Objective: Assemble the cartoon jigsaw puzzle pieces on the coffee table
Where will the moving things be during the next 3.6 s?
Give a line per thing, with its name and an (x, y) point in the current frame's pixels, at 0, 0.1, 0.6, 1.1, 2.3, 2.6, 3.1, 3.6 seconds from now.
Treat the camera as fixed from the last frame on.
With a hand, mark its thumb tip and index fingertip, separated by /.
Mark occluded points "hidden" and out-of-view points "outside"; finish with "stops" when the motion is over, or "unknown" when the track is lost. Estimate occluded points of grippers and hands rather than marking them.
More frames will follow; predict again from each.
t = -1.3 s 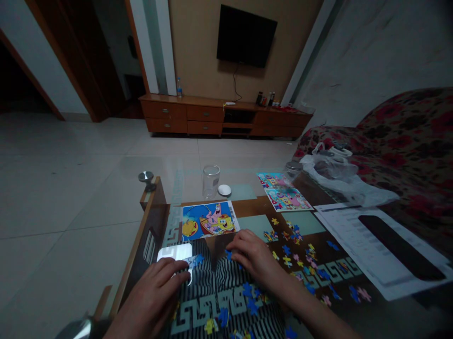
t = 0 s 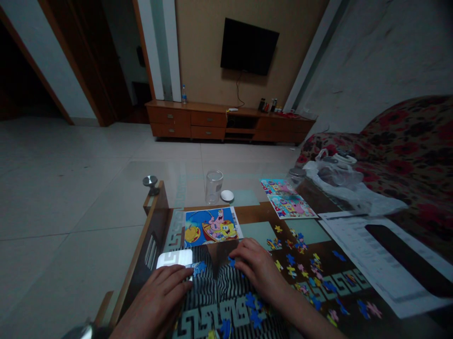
right hand: (239, 262)/(230, 261) (239, 262)/(230, 261) (245, 258)/(233, 262) (246, 262)/(232, 264) (244, 262)/(233, 264) (244, 261)/(233, 265) (244, 263)/(232, 265) (258, 249)/(246, 250)

